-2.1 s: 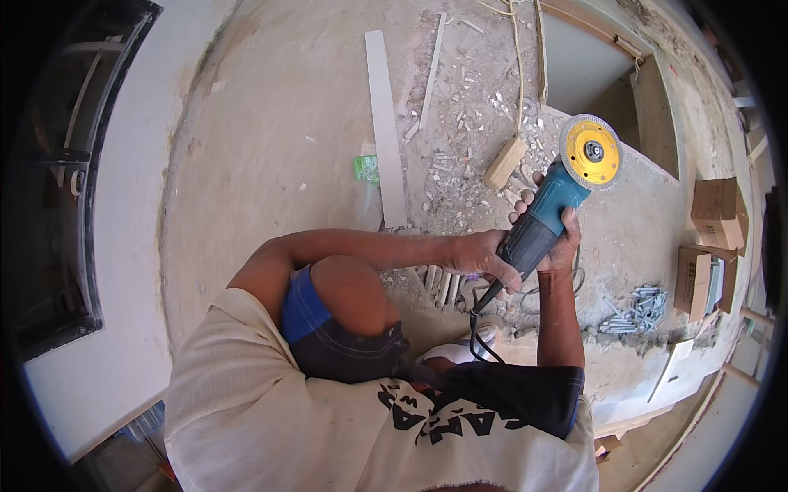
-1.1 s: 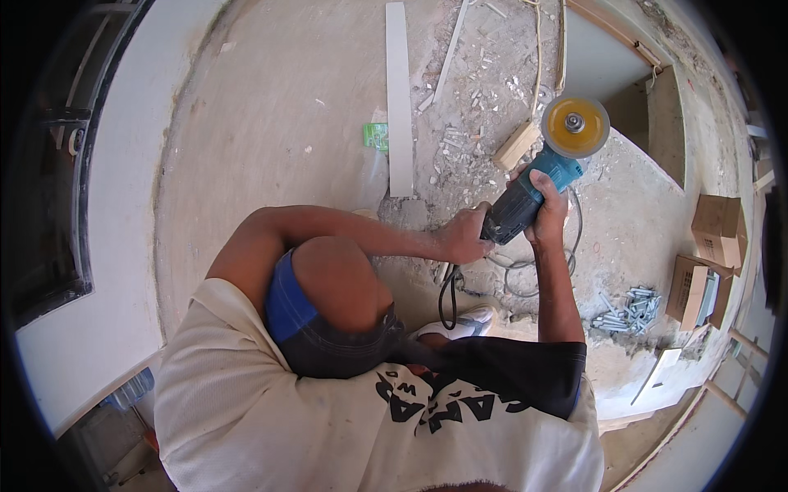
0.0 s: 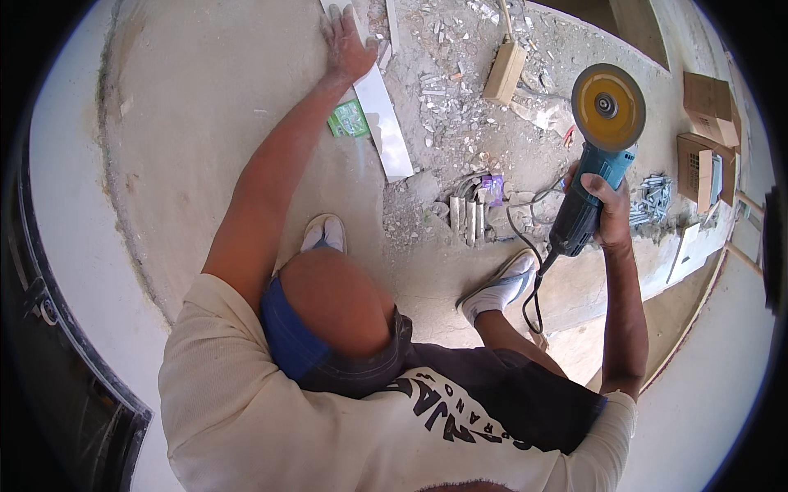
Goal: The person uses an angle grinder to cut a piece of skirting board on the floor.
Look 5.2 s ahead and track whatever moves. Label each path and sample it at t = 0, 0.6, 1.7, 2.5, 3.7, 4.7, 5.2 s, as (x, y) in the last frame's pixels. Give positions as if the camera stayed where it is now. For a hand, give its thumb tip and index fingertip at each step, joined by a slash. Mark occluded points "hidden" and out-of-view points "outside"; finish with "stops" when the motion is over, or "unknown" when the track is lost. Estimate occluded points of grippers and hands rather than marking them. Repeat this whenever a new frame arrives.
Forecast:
teal angle grinder with yellow disc: (597, 170) (482, 150) (429, 194) (445, 194) (488, 163) (458, 157) (438, 161)
long white skirting board: (363, 71) (371, 31) (370, 38) (363, 38) (310, 54) (364, 36) (354, 37)
left hand: (375, 47)/(347, 14) (391, 6)/outside (387, 1)/outside (383, 2)/outside (303, 69)/(311, 38) (390, 13)/outside (372, 4)/outside
right hand: (585, 179)/(576, 168) (457, 161)/(469, 150) (409, 209)/(428, 196) (423, 205)/(438, 196) (467, 168)/(470, 166) (435, 171)/(445, 166) (419, 176)/(431, 168)

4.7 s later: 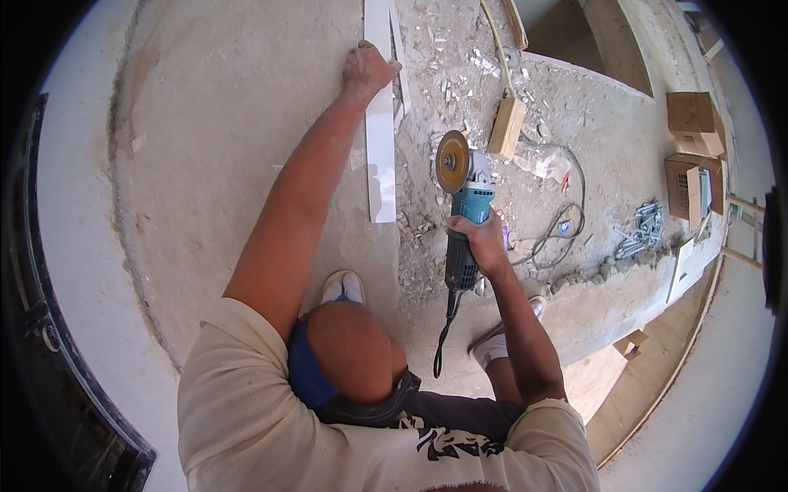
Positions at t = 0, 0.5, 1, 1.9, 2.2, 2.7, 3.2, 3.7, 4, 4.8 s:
teal angle grinder with yellow disc: (469, 207) (450, 210) (448, 235) (440, 252) (440, 252) (439, 252) (440, 251) (440, 251) (440, 250) (439, 244)
left hand: (400, 64)/(360, 48) (383, 54)/(344, 36) stops
right hand: (449, 221)/(457, 215) (433, 226)/(443, 217) (429, 251)/(442, 238) (424, 272)/(442, 255) (424, 272)/(442, 255) (422, 270)/(441, 254) (423, 269)/(441, 254) (422, 270)/(440, 254) (423, 269)/(441, 253) (423, 264)/(440, 248)

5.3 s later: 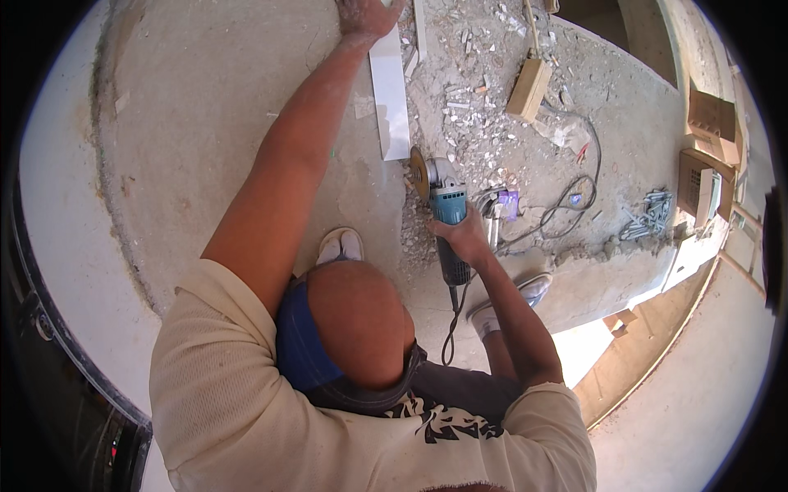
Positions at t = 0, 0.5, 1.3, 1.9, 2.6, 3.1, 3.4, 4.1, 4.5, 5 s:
teal angle grinder with yellow disc: (448, 205) (448, 204) (449, 199) (449, 196) (450, 192) (450, 188) (449, 187) (450, 182) (448, 178) (449, 171)
right hand: (428, 225)/(448, 207) (430, 224)/(448, 206) (430, 219)/(448, 203) (429, 216)/(446, 202) (428, 211)/(445, 196) (429, 208)/(445, 194) (429, 207)/(445, 193) (430, 201)/(445, 187) (429, 196)/(442, 183) (428, 191)/(440, 177)

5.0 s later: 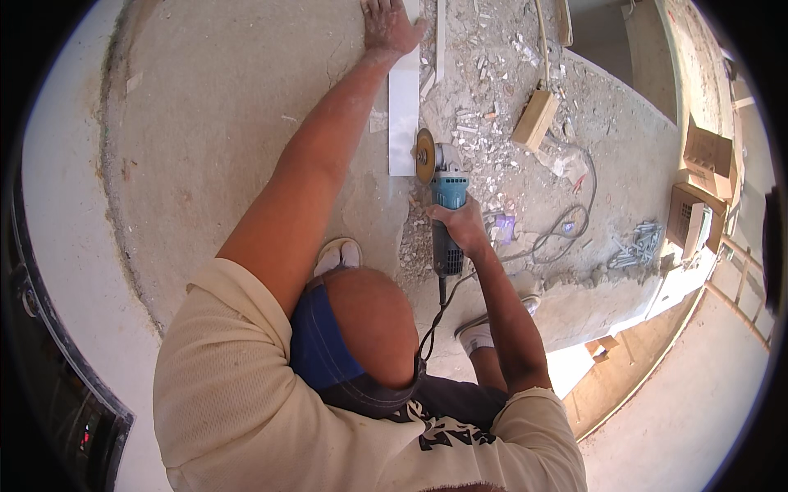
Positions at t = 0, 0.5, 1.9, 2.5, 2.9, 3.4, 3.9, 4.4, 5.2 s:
teal angle grinder with yellow disc: (449, 192) (448, 189) (449, 176) (449, 169) (449, 168) (449, 163) (450, 157) (451, 152) (456, 144)
right hand: (428, 209)/(439, 196) (428, 207)/(441, 195) (428, 194)/(440, 184) (430, 186)/(440, 177) (430, 184)/(439, 175) (429, 180)/(439, 174) (430, 175)/(439, 168) (431, 168)/(440, 161) (436, 159)/(445, 154)

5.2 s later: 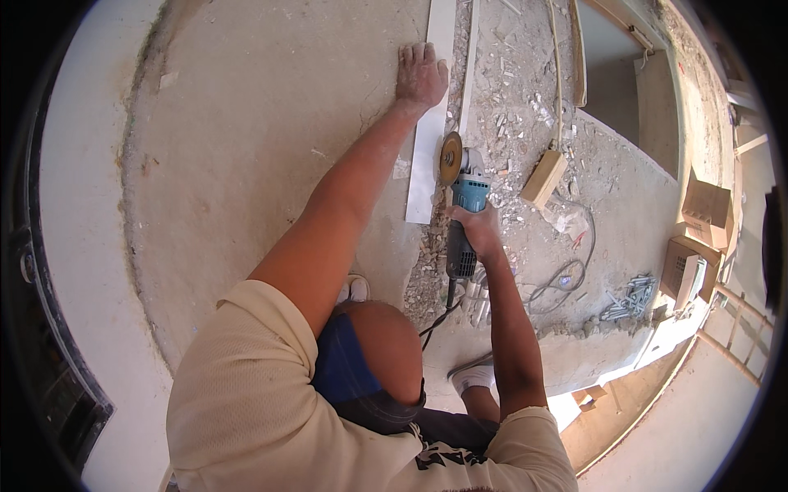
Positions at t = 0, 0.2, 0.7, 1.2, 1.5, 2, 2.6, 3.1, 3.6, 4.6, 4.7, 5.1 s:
teal angle grinder with yellow disc: (469, 196) (472, 195) (465, 202) (463, 197) (461, 197) (462, 193) (461, 188) (462, 186) (462, 182) (464, 174) stops
right hand: (449, 209)/(458, 204) (453, 210)/(461, 207) (446, 217)/(457, 209) (445, 212)/(452, 208) (444, 211)/(450, 207) (443, 208)/(450, 200) (443, 203)/(451, 196) (444, 200)/(451, 191) (445, 196)/(450, 189) (447, 191)/(452, 184) stops

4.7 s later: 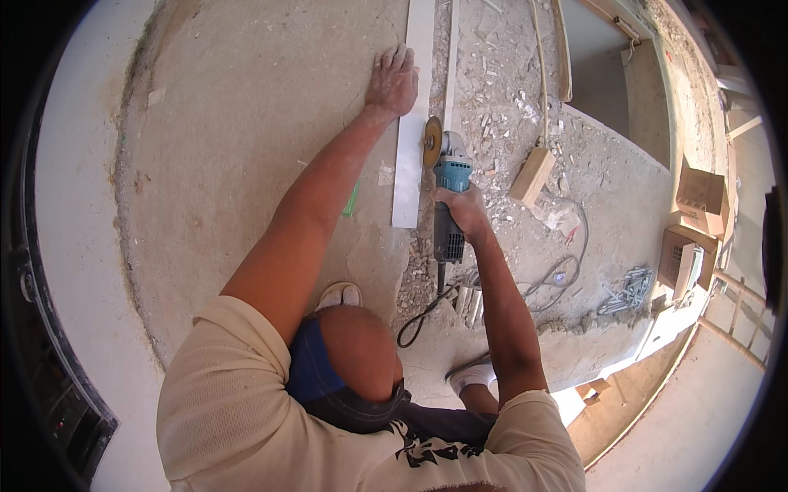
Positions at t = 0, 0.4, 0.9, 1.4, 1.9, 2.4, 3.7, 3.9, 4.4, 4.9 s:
teal angle grinder with yellow disc: (452, 177) (451, 173) (452, 170) (478, 177) (502, 198) (495, 207) (465, 222) (455, 222) (447, 221) (447, 219)
long white skirting board: (416, 100) (415, 98) (416, 97) (413, 90) (413, 99) (424, 135) stops
left hand: (418, 70)/(409, 48) (418, 71)/(408, 48) (418, 71)/(408, 49) (423, 95)/(403, 63) (422, 151)/(405, 113) (425, 190)/(410, 152) (401, 231)/(398, 198) stops
right hand: (435, 194)/(441, 188) (434, 189)/(440, 184) (434, 186)/(440, 180) (458, 188)/(462, 188) (483, 206)/(486, 206) (475, 217)/(475, 218) (450, 233)/(455, 228) (438, 236)/(444, 226) (429, 235)/(436, 227) (428, 233)/(435, 227)

